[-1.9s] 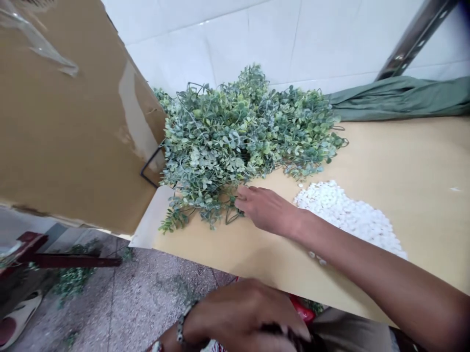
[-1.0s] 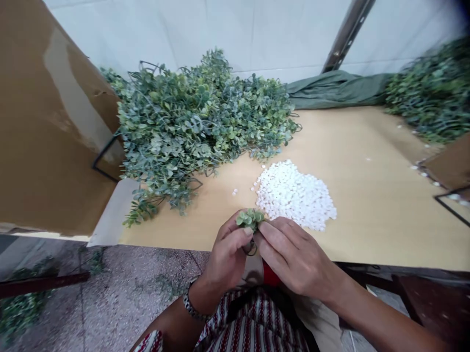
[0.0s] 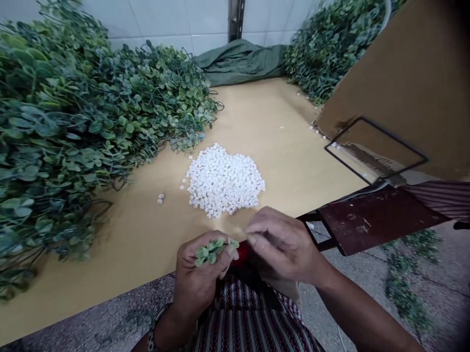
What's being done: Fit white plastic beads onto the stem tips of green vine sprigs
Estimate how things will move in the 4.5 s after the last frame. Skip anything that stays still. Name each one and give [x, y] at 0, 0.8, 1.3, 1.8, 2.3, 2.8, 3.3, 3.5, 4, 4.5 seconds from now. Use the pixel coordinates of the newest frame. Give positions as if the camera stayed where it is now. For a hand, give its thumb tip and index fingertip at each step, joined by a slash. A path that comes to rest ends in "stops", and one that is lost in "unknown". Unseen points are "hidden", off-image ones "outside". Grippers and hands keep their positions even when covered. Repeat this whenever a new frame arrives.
green vine sprig: [214, 250] [218, 225] [220, 224] [246, 230] [250, 229] [252, 230] [253, 233] [254, 234] [260, 238] [256, 257]
white plastic bead: hidden hidden [259, 198] [266, 221] [271, 220] [271, 222] [271, 225] [270, 225] [274, 232] [268, 242]
left hand: [236, 244]/[233, 250] [237, 218]/[236, 223] [239, 216]/[238, 222] [260, 228]/[260, 243] [262, 227]/[261, 241] [264, 230]/[262, 245] [265, 229]/[263, 247] [266, 230]/[263, 247] [269, 235]/[268, 248] [271, 255]/[271, 263]
right hand: [255, 232]/[248, 237] [261, 200]/[258, 202] [265, 200]/[261, 202] [266, 223]/[269, 226] [273, 221]/[274, 226] [272, 223]/[274, 227] [271, 227]/[271, 230] [272, 229]/[270, 232] [279, 235]/[274, 233] [277, 250]/[271, 253]

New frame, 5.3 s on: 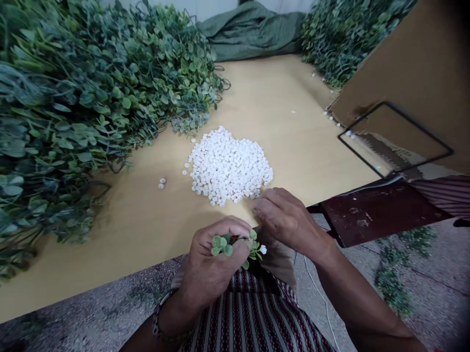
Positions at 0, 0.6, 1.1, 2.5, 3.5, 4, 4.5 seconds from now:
green vine sprig: [236, 246] [238, 236] [251, 235] [256, 233] [257, 236] [254, 235] [256, 230]
white plastic bead: [263, 249] [263, 238] [277, 239] hidden hidden [274, 236] [281, 231]
white plastic bead: hidden [264, 213] [272, 221] [274, 221] [272, 223] [270, 223] [276, 222]
left hand: [249, 241]/[251, 249] [252, 229]/[251, 234] [264, 230]/[264, 239] [267, 227]/[268, 236] [266, 225]/[271, 239] [266, 226]/[265, 239] [273, 222]/[268, 233]
right hand: [262, 208]/[255, 215] [267, 213]/[267, 218] [274, 220]/[277, 225] [277, 225]/[273, 226] [276, 229]/[271, 229] [296, 227]/[287, 220] unknown

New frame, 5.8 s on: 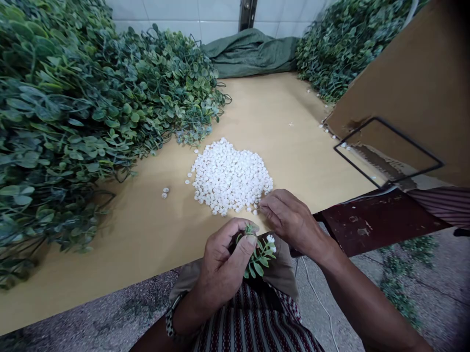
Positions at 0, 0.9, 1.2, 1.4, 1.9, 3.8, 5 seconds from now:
green vine sprig: [256, 252] [277, 252] [277, 253] [277, 253] [277, 254] hidden hidden
white plastic bead: [273, 249] [291, 252] [292, 253] [292, 253] [293, 258] hidden hidden
white plastic bead: [270, 239] [287, 244] [287, 244] [287, 244] [285, 244] hidden hidden
left hand: [255, 233]/[257, 241] [273, 236]/[269, 262] [271, 236]/[266, 261] [271, 235]/[265, 259] [271, 235]/[267, 259] [170, 301]/[177, 295] [125, 253]/[129, 230]
right hand: [265, 208]/[259, 214] [282, 226]/[281, 232] [282, 227]/[281, 233] [282, 227]/[282, 232] [280, 230]/[281, 235] [112, 211]/[117, 216] [178, 202]/[189, 212]

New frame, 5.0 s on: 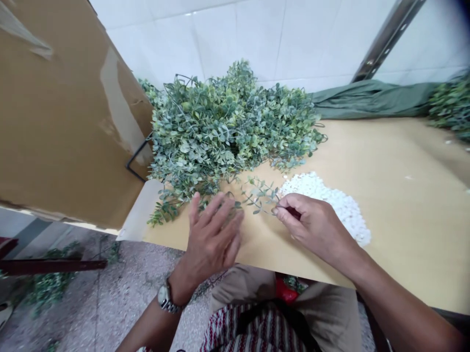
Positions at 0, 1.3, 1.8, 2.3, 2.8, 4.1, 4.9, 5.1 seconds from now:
gray-green vine sprig: [262, 196] [349, 225] [328, 240] [312, 257] [289, 280] [321, 295] [344, 302] [343, 300]
white plastic bead: hidden hidden hidden hidden hidden [338, 272] [360, 285] [359, 284]
left hand: [231, 229]/[243, 214] [282, 222]/[286, 196] [350, 276]/[324, 231] [334, 261]/[323, 248] [313, 297]/[307, 301] [343, 289]/[346, 302] [359, 299]/[365, 316] [358, 298]/[364, 314]
right hand: [280, 210]/[284, 221] [366, 253]/[369, 263] [338, 266]/[338, 275] [335, 292]/[331, 279] [306, 274]/[309, 291] [342, 267]/[340, 274] [365, 287]/[363, 290] [362, 285]/[365, 290]

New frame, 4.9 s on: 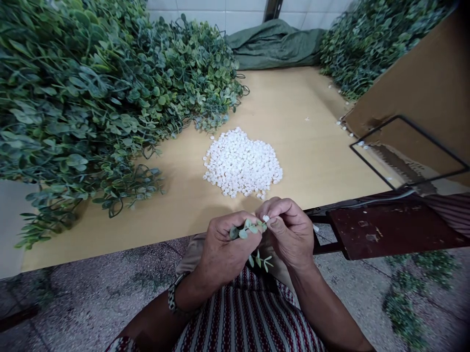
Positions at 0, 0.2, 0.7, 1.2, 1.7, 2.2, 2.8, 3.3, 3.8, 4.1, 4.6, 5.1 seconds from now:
gray-green vine sprig: [253, 238] [253, 236] [255, 233] [256, 233] [258, 233] [262, 231] [259, 232] [259, 230] [266, 228] [264, 227] [264, 229] [266, 230]
white plastic bead: [266, 218] [266, 218] [266, 216] [266, 219] [269, 219] [276, 219] [272, 220] [271, 219] [276, 216] [275, 216] [276, 219] [279, 220]
left hand: [263, 230]/[267, 241] [263, 229]/[266, 240] [263, 225]/[264, 239] [265, 226]/[264, 239] [268, 227]/[267, 240] [272, 227]/[271, 238] [269, 226]/[266, 241] [271, 225]/[267, 240] [272, 225]/[273, 238] [270, 225]/[273, 235] [270, 226]/[271, 236] [275, 227]/[278, 240]
right hand: [268, 218]/[269, 221] [267, 217]/[269, 220] [266, 217]/[270, 219] [268, 221]/[267, 224] [269, 222]/[271, 226] [274, 222]/[279, 224] [271, 224]/[271, 226] [272, 224]/[272, 225] [277, 218]/[277, 216] [275, 217]/[276, 215] [276, 222]/[278, 220] [279, 222]/[283, 221]

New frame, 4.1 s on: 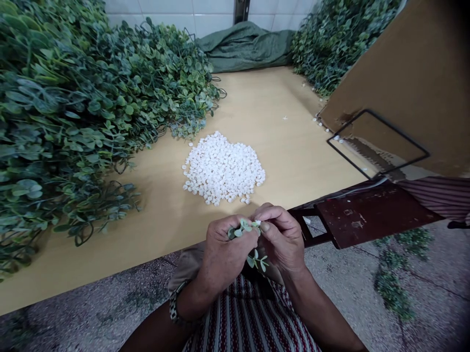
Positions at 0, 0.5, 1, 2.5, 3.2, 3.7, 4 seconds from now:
white plastic bead: [258, 223] [260, 226] [263, 226] [260, 226] [258, 223] [249, 212] [239, 220]
left hand: [254, 233]/[257, 244] [254, 234]/[255, 245] [259, 234]/[262, 248] [258, 234]/[256, 244] [260, 229]/[262, 236] [254, 216]/[252, 225] [263, 239]/[248, 233]
right hand: [259, 223]/[258, 222] [260, 229]/[261, 227] [263, 228]/[267, 227] [264, 233]/[263, 230] [263, 233]/[261, 227] [282, 234]/[280, 210] [257, 236]/[252, 234]

